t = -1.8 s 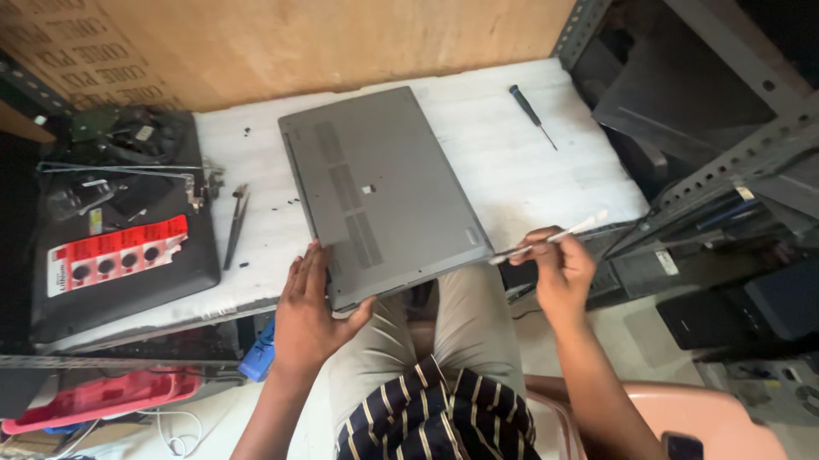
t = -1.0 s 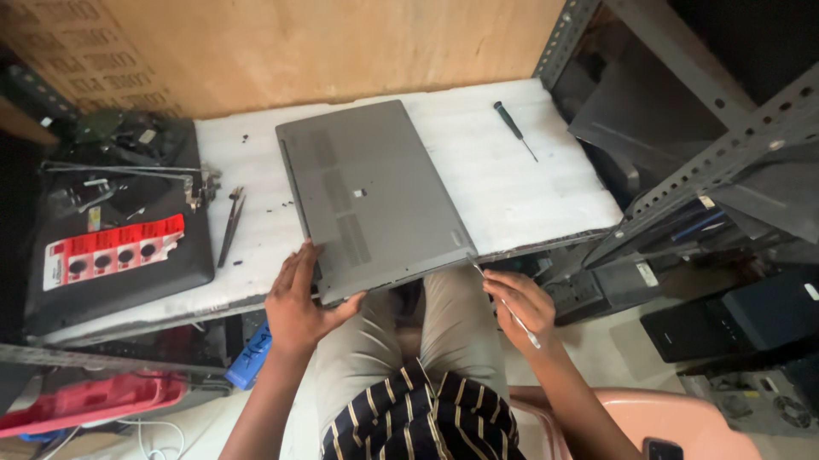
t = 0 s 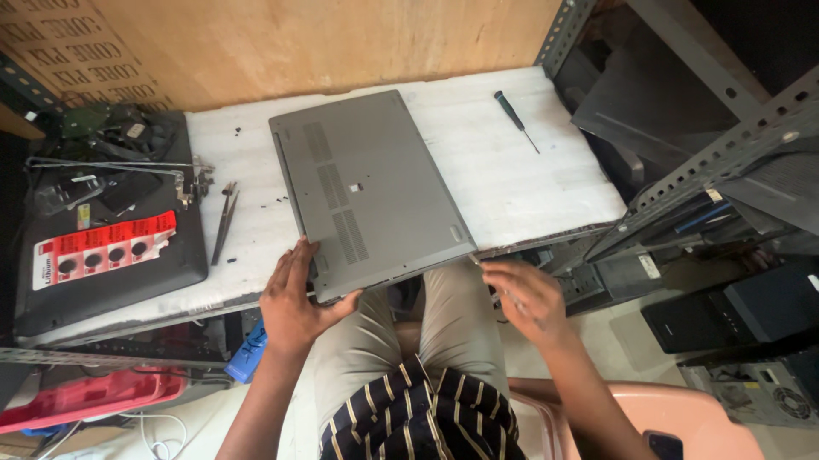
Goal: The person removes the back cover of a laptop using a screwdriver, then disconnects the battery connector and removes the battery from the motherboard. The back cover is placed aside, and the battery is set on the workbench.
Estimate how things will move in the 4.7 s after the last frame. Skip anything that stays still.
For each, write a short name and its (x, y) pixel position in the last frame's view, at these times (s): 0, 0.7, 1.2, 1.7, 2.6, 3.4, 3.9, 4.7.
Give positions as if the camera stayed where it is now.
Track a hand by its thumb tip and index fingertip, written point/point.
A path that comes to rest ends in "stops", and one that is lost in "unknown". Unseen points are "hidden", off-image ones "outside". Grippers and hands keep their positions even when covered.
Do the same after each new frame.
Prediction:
grey laptop back cover: (369, 194) (366, 196) (363, 193) (369, 193) (368, 196) (370, 190) (374, 190) (417, 192)
grey laptop body: (369, 198) (366, 200) (363, 197) (369, 197) (368, 200) (370, 194) (374, 194) (418, 196)
thin metal pry tool: (505, 293) (499, 298) (501, 284) (518, 235) (498, 186) (449, 102) (399, 88) (482, 102)
left hand: (360, 286)/(303, 237) (354, 289)/(299, 239) (349, 288)/(298, 239) (349, 290)/(299, 235) (352, 293)/(304, 242) (355, 289)/(291, 239) (355, 290)/(295, 240) (309, 290)/(294, 210)
right hand: (492, 277)/(487, 273) (489, 284)/(477, 280) (485, 261)/(485, 260) (499, 235)/(512, 232) (478, 193)/(493, 183) (455, 114)/(448, 129) (406, 95)/(405, 96) (489, 116)/(483, 114)

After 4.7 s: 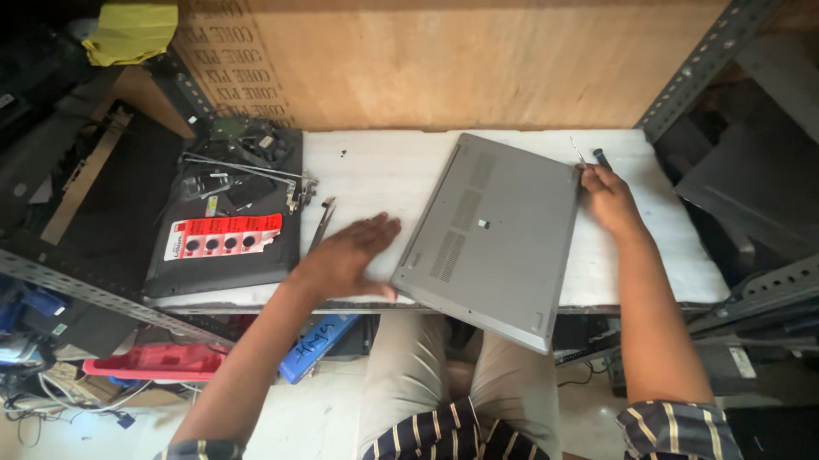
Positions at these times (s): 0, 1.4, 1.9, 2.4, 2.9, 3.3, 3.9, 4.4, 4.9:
grey laptop back cover: (498, 233) (500, 233) (496, 221) (500, 210) stops
grey laptop body: (498, 236) (500, 236) (496, 225) (499, 214) stops
thin metal pry tool: (582, 160) (591, 162) (602, 176) (572, 236) (536, 308) (571, 343) (556, 359) (544, 339) (550, 343)
left hand: (393, 300)/(395, 225) (410, 302)/(386, 248) (402, 262)/(391, 223) (397, 242)/(388, 208) stops
right hand: (587, 174)/(580, 171) (591, 172)/(583, 171) (603, 187)/(605, 184) (556, 295)/(561, 304) (531, 327)/(519, 319) (554, 336)/(550, 328) (518, 341)/(528, 336) (514, 329)/(516, 323) (515, 332)/(506, 330)

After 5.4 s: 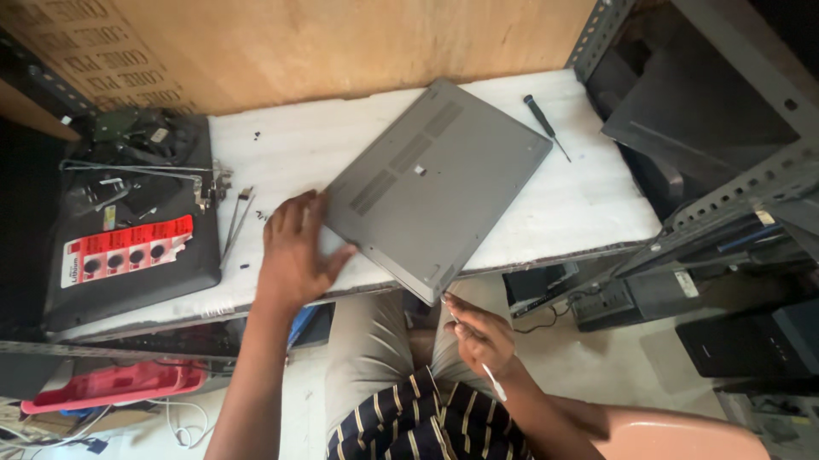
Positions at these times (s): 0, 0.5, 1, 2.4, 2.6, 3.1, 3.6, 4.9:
thin metal pry tool: (476, 351) (491, 330) (515, 287) (522, 288) (527, 283) (543, 265) (551, 253) (542, 212)
left hand: (354, 248)/(321, 196) (439, 299)/(437, 257) (439, 293)/(424, 288) (441, 292)/(424, 291) (441, 292)/(425, 291) (445, 296)/(423, 295) stops
right hand: (448, 322)/(455, 323) (465, 302)/(467, 306) (490, 283)/(496, 281) (503, 272)/(512, 271) (506, 268)/(511, 265) (521, 257)/(528, 258) (524, 242)/(533, 244) (510, 224)/(520, 223)

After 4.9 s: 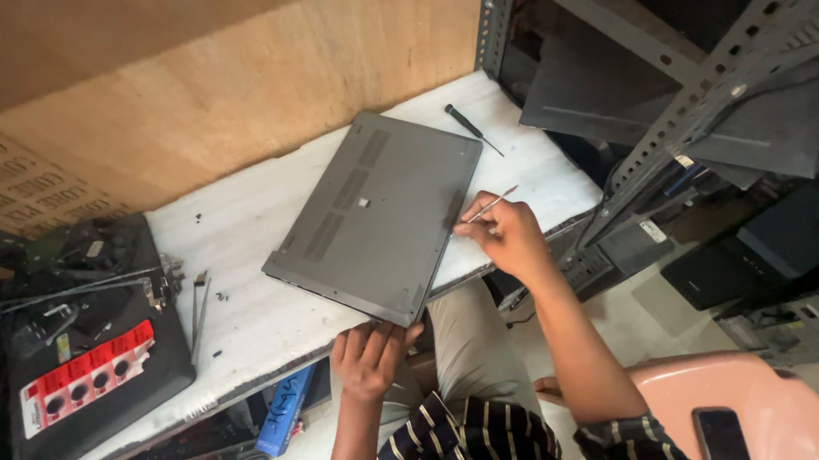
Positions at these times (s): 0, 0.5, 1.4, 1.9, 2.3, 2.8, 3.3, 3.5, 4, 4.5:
grey laptop back cover: (380, 212) (380, 211) (380, 214) (383, 215) (383, 219) (388, 211) (386, 209) (385, 211) (382, 206) (375, 196)
thin metal pry tool: (485, 210) (508, 204) (509, 182) (520, 177) (523, 170) (529, 165) (531, 153) (530, 155) (524, 147) (533, 147)
left hand: (418, 321)/(396, 328) (420, 318)/(394, 324) (422, 320)/(396, 329) (426, 325)/(398, 330) (426, 329)/(399, 339) (430, 325)/(403, 330) (427, 315)/(404, 321) (426, 317)/(404, 318) (424, 310)/(401, 312) (411, 291)/(381, 274)
right hand: (461, 231)/(470, 226) (480, 210)/(488, 209) (480, 191)/(490, 191) (491, 180)/(499, 181) (495, 174)/(505, 176) (501, 169)/(513, 168) (505, 155)/(515, 155) (503, 154)/(512, 156) (501, 149)/(509, 152) (504, 145)/(514, 149)

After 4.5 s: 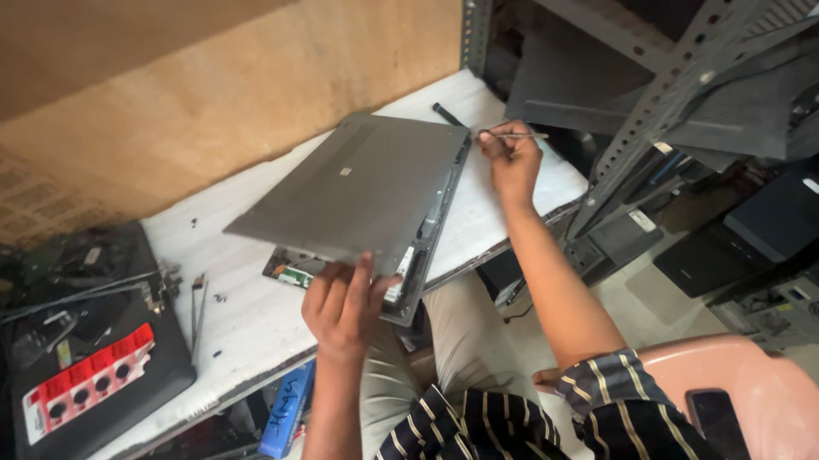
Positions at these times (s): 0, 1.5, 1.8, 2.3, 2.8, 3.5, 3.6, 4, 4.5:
grey laptop back cover: (360, 183) (185, 149) (183, 150) (170, 141) stops
thin metal pry tool: (509, 135) (500, 138) (501, 139) (513, 133) (482, 131) (443, 163) (443, 165) (471, 235) (479, 269)
left hand: (396, 269)/(367, 252) (49, 168)/(44, 165) (63, 170)/(36, 166) (96, 176)/(8, 189) (286, 187)/(294, 206) (282, 183)/(290, 217) (284, 182)/(290, 218) (289, 189)/(295, 226) (297, 203)/(301, 247)
right hand: (482, 134)/(491, 137) (475, 137)/(485, 137) (478, 139)/(487, 136) (500, 127)/(491, 140) (482, 135)/(484, 168) (437, 169)/(444, 189) (437, 172)/(443, 191) (451, 246)/(466, 256) (447, 318)/(455, 285)

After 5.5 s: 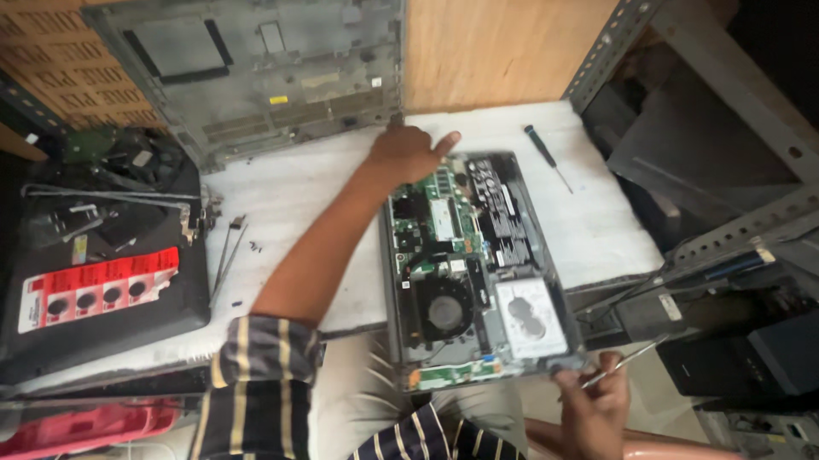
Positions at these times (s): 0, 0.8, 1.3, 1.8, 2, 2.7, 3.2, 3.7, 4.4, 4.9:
grey laptop body: (475, 263) (407, 215) (414, 229) (412, 232) (407, 226) (403, 223) (396, 222) stops
thin metal pry tool: (610, 369) (525, 133) (506, 131) (505, 123) (504, 122) (503, 119) (451, 99) (434, 122) (454, 137) (443, 147)
left hand: (457, 136)/(418, 170) (297, 198)/(283, 248) (302, 211)/(284, 263) (316, 164)/(306, 165) (305, 176)/(300, 163) (304, 177)/(311, 163) (337, 202)/(345, 189) (350, 214)/(361, 207) (343, 219)/(366, 201) (343, 214)/(350, 205)
right hand: (558, 373)/(582, 364) (511, 150)/(521, 153) (493, 147)/(507, 154) (493, 133)/(503, 146) (457, 135)/(462, 143) (500, 121)/(505, 116) (457, 112)/(451, 112) (429, 129)/(424, 120) (422, 152)/(420, 143) (410, 174)/(405, 167)

